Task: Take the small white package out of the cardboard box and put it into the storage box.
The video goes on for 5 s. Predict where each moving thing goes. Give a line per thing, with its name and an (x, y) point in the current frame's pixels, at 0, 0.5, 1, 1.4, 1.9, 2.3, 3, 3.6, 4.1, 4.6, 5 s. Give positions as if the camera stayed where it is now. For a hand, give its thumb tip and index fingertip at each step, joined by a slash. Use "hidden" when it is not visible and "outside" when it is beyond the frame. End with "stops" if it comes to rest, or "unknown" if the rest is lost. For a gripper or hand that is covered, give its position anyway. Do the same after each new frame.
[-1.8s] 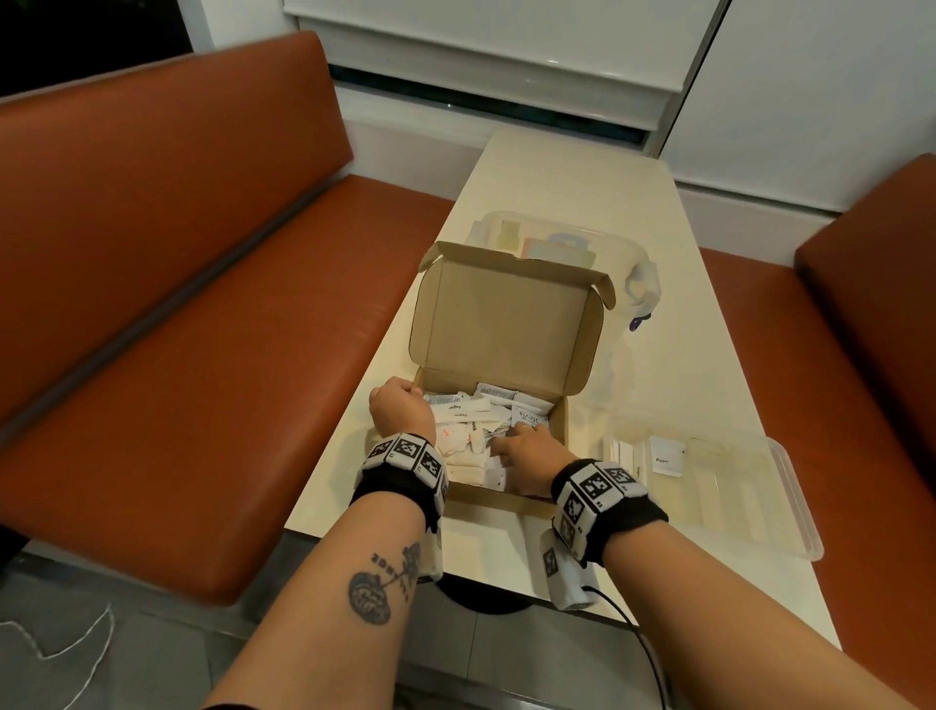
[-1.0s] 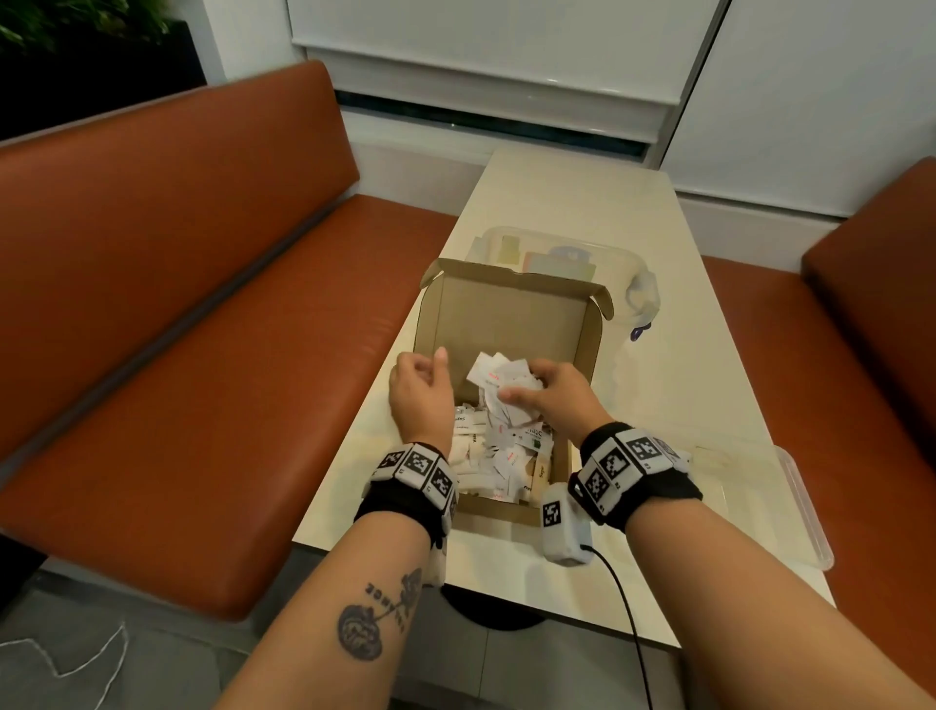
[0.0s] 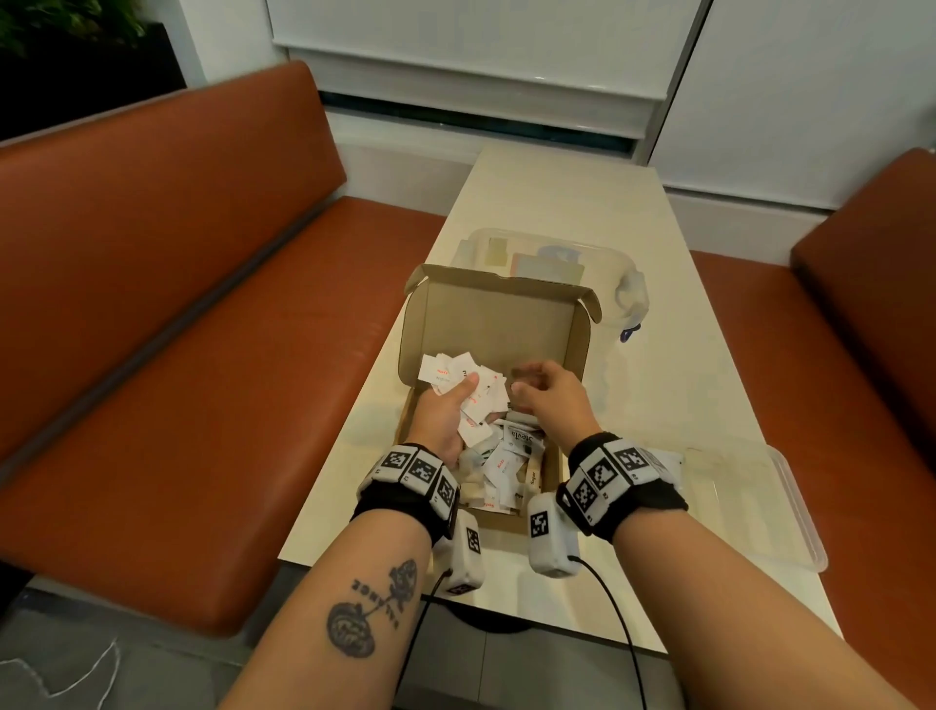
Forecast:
bunch of small white packets: (465, 388) (471, 374) (469, 378) (489, 382) (566, 405) (601, 424) (605, 425) (611, 423) (609, 409) stops
small white packet: hidden hidden hidden (530, 445) (652, 457) (713, 445) (706, 461) (713, 456) (702, 466) stops
left hand: (477, 383)/(479, 378) (482, 368)/(491, 368) (482, 376)/(486, 371) (504, 378)/(512, 373) (585, 405)/(579, 385) (619, 430)/(615, 414) stops
right hand: (515, 387)/(516, 372) (504, 398)/(509, 390) (494, 410)/(512, 386) (533, 443)/(533, 432) (650, 453)/(653, 446) (709, 442)/(708, 441) (718, 458)/(712, 459) (724, 445)/(721, 447) (716, 459)/(714, 454) (722, 454)/(707, 454) (701, 459)/(691, 453)

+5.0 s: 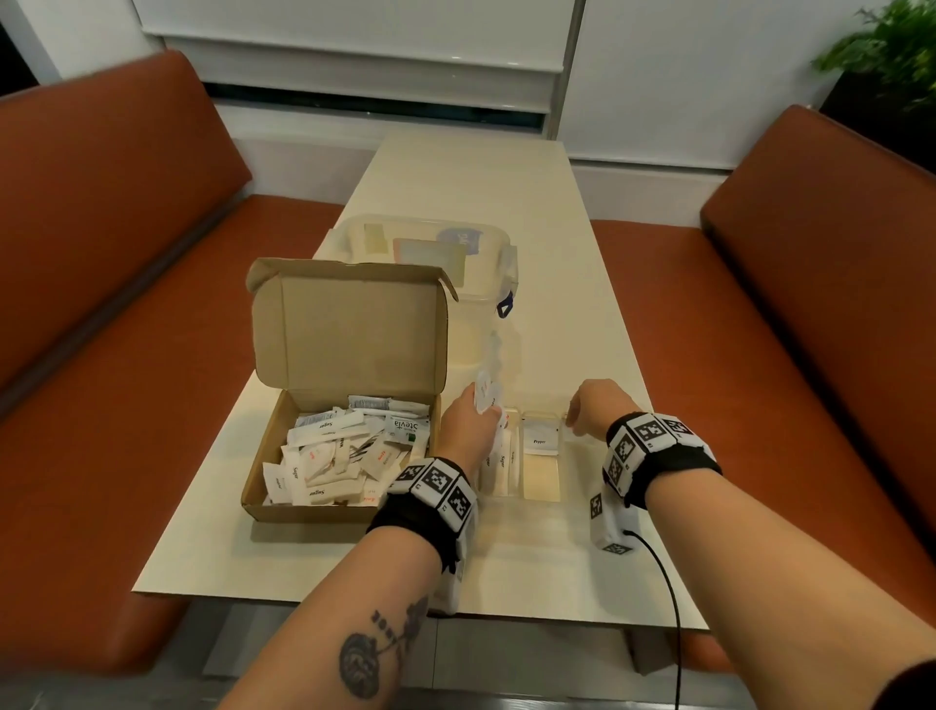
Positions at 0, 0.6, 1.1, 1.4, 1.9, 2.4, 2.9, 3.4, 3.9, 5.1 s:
bunch of small white packets: (486, 389) (495, 383) (497, 386) (502, 377) (485, 379) (482, 392) (484, 391) (489, 392) (499, 385) (499, 405)
small white packet: hidden hidden (528, 378) (537, 354) (556, 355) (539, 434) stops
small white packet: hidden hidden hidden hidden hidden hidden hidden hidden (528, 373) (579, 433)
left hand: (494, 403)/(493, 389) (512, 384)/(517, 369) (514, 381)/(522, 375) (524, 374)/(528, 365) (501, 375)/(505, 378) (498, 390)/(499, 392) (499, 393)/(502, 393) (503, 394)/(501, 393) (521, 391)/(514, 387) (517, 409)/(519, 400)
right hand: (579, 423)/(573, 419) (516, 367)/(516, 360) (528, 365)/(530, 369) (533, 363)/(540, 362) (564, 351)/(555, 356) (553, 420)/(545, 424) (551, 416)/(544, 420) (535, 379)/(534, 392) (536, 380)/(540, 372) (603, 421)/(588, 426)

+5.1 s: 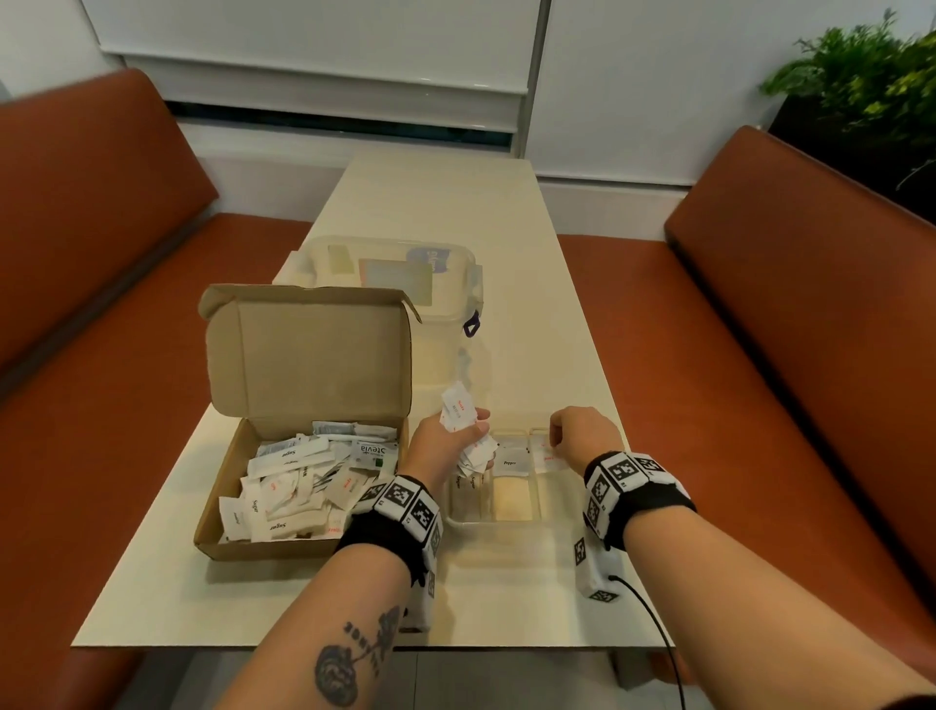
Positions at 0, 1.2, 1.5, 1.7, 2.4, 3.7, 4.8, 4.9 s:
bunch of small white packets: (467, 426) (472, 428) (487, 446) (486, 446) (460, 424) (460, 414) (479, 412) (480, 408)
small white packet: hidden hidden (481, 411) (489, 404) (544, 440) (544, 449) stops
left hand: (485, 430)/(487, 420) (492, 433)/(493, 424) (508, 442)/(510, 433) (505, 436)/(508, 430) (473, 413)/(479, 404) (475, 405)/(476, 396) (474, 373)/(498, 377) (504, 404)/(505, 389)
right hand: (572, 438)/(557, 443) (541, 419)/(554, 421) (489, 406)/(495, 403) (498, 401)/(508, 403) (559, 423)/(548, 430) (499, 407)/(509, 414) (489, 400)/(499, 399) (495, 396)/(502, 402)

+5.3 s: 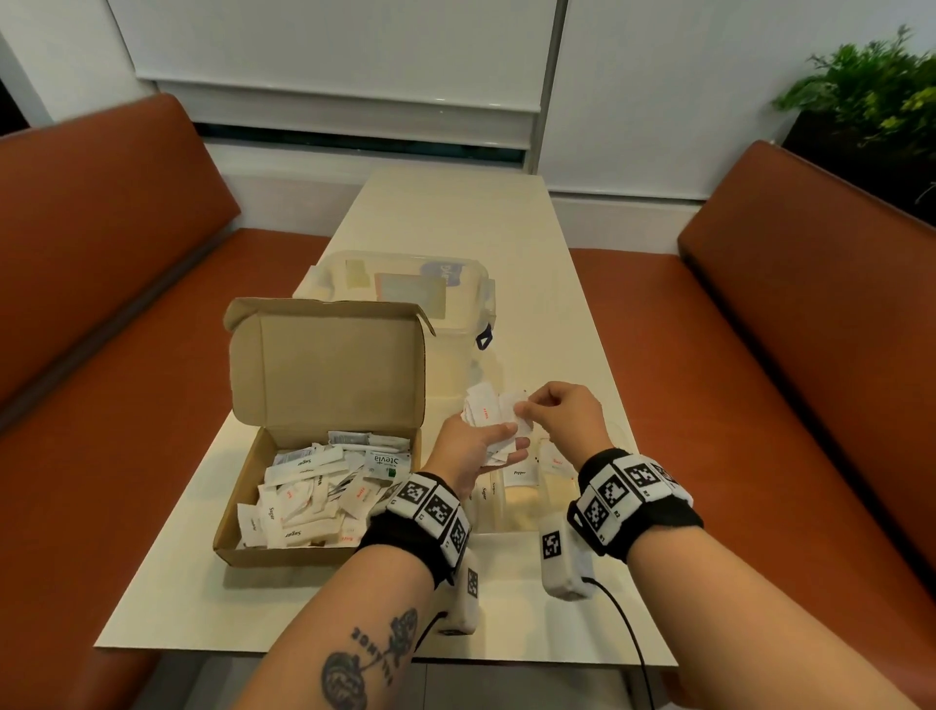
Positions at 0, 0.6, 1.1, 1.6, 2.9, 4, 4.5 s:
bunch of small white packets: (488, 419) (483, 421) (468, 423) (469, 424) (498, 449) (486, 446) (467, 437)
small white packet: (513, 405) (523, 428) (556, 457) (553, 459) (555, 463) (555, 463) hidden
small white packet: hidden hidden hidden hidden hidden (520, 429) (555, 455)
left hand: (517, 430)/(515, 414) (511, 434)/(509, 419) (484, 422)/(484, 403) (488, 426)/(489, 406) (525, 446)/(526, 435) (510, 436)/(506, 433) (482, 430)/(478, 429)
right hand: (515, 403)/(524, 404) (523, 424)/(519, 420) (569, 449)/(561, 453) (570, 451)/(562, 452) (491, 406)/(487, 402) (520, 420)/(524, 418) (573, 447)/(568, 448)

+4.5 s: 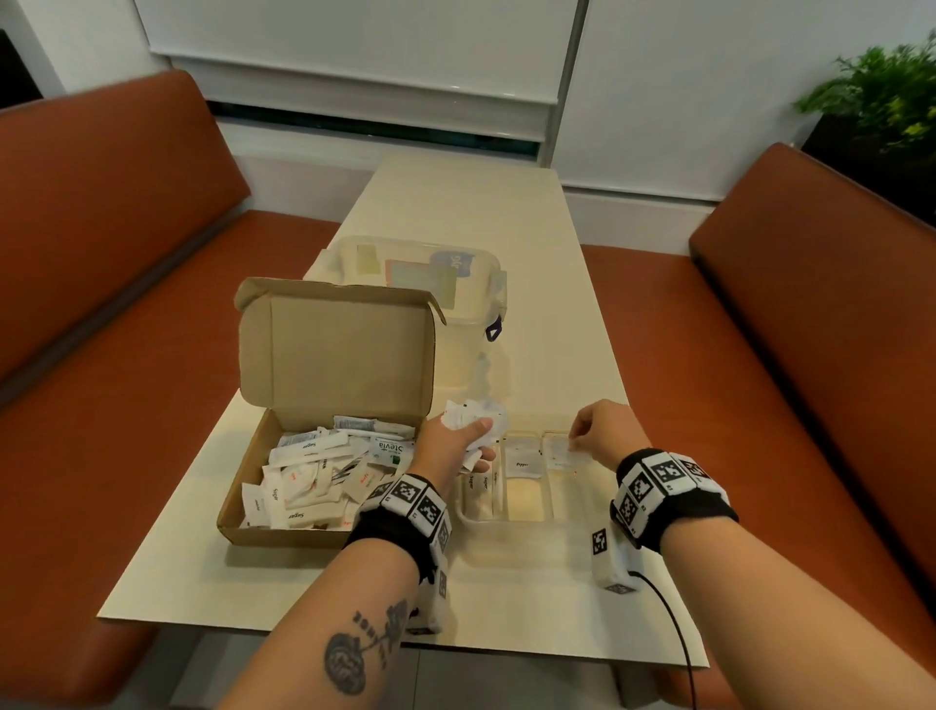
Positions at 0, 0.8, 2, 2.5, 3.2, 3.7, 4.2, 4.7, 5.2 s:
bunch of small white packets: (474, 427) (476, 427) (483, 425) (473, 421) (475, 419) stops
small white packet: hidden hidden hidden (502, 415) (513, 397) (505, 395) (509, 421) (514, 399) (517, 401)
left hand: (489, 421)/(485, 420) (490, 424)/(486, 421) (504, 427)/(498, 419) (490, 396)/(494, 407) (495, 406)/(491, 406) (503, 416)/(497, 407) (493, 409)/(489, 406) (503, 407)/(498, 405) (496, 418)/(491, 414)
right hand: (579, 443)/(574, 444) (573, 450)/(567, 448) (512, 406)/(516, 403) (506, 424)/(511, 412) (525, 399)/(529, 402) (510, 400)/(515, 379) (514, 414)/(522, 408) (519, 396)/(526, 393) (524, 390)/(528, 394)

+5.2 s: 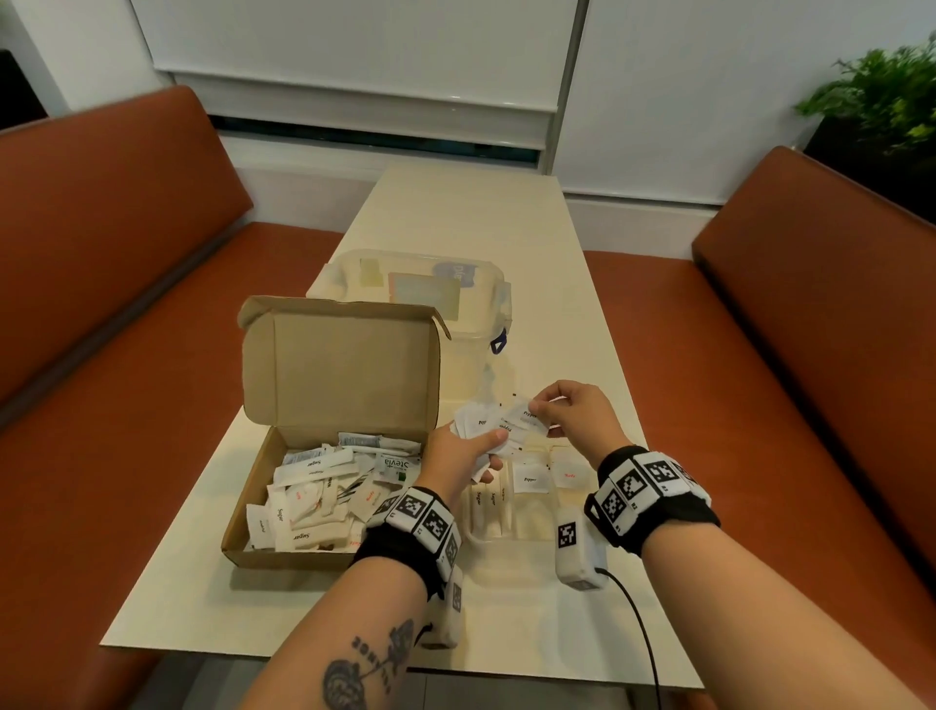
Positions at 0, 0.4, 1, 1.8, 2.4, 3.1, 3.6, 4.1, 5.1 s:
small white packet: (525, 417) (533, 466) (529, 475) (526, 474) (526, 477) (526, 477) hidden hidden hidden
small white packet: hidden hidden hidden hidden (509, 399) (518, 423) (530, 461) (526, 476) (531, 483)
left hand: (504, 433)/(498, 429) (492, 431)/(488, 427) (493, 433)/(488, 430) (494, 434)/(490, 428) (490, 415)/(489, 417) (505, 427)/(504, 423) (488, 427)/(489, 423) (490, 429)/(493, 423) (502, 435)/(499, 438)
right hand: (531, 405)/(535, 408) (542, 462)/(543, 461) (538, 468)/(537, 456) (525, 465)/(527, 463) (519, 404)/(528, 406) (519, 418)/(515, 400) (542, 455)/(540, 445) (544, 467)/(533, 467) (491, 418)/(492, 418)

